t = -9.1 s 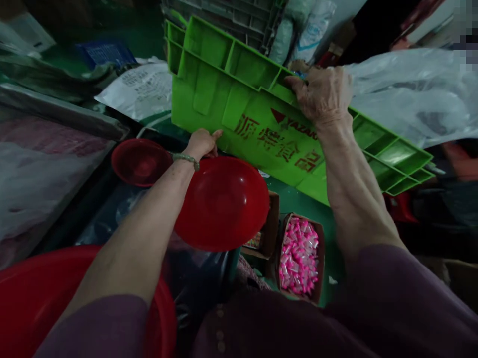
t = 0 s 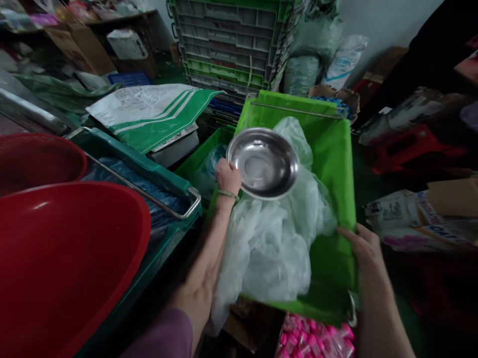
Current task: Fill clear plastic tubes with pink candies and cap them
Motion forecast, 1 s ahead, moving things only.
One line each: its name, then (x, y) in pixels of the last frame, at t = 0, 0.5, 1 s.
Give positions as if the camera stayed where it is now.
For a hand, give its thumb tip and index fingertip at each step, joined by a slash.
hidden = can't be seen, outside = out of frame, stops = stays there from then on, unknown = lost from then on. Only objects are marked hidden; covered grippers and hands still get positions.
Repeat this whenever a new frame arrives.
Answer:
stainless steel bowl: (263, 163) (248, 159) (241, 171)
left hand: (232, 167)/(235, 168) (215, 167)/(216, 171) (216, 170)/(216, 172)

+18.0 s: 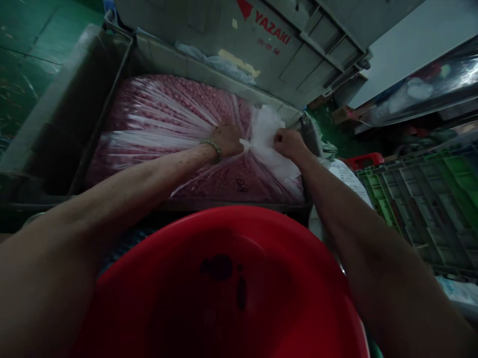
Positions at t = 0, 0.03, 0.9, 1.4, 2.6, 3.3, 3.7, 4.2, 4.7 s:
left hand: (241, 147)/(238, 142) (241, 147)/(238, 142) (248, 141)/(239, 136) (247, 147)/(239, 139) (248, 146)/(240, 139) (249, 147)/(242, 138) (251, 142)/(252, 147) (244, 135)/(245, 137) (244, 139)/(247, 141)
right hand: (274, 143)/(270, 144) (276, 143)/(272, 144) (257, 156)/(258, 154) (261, 138)/(258, 145) (260, 118)/(262, 126) (252, 152)/(250, 147) (259, 147)/(256, 150) (258, 151)/(266, 161) (261, 153)/(257, 154)

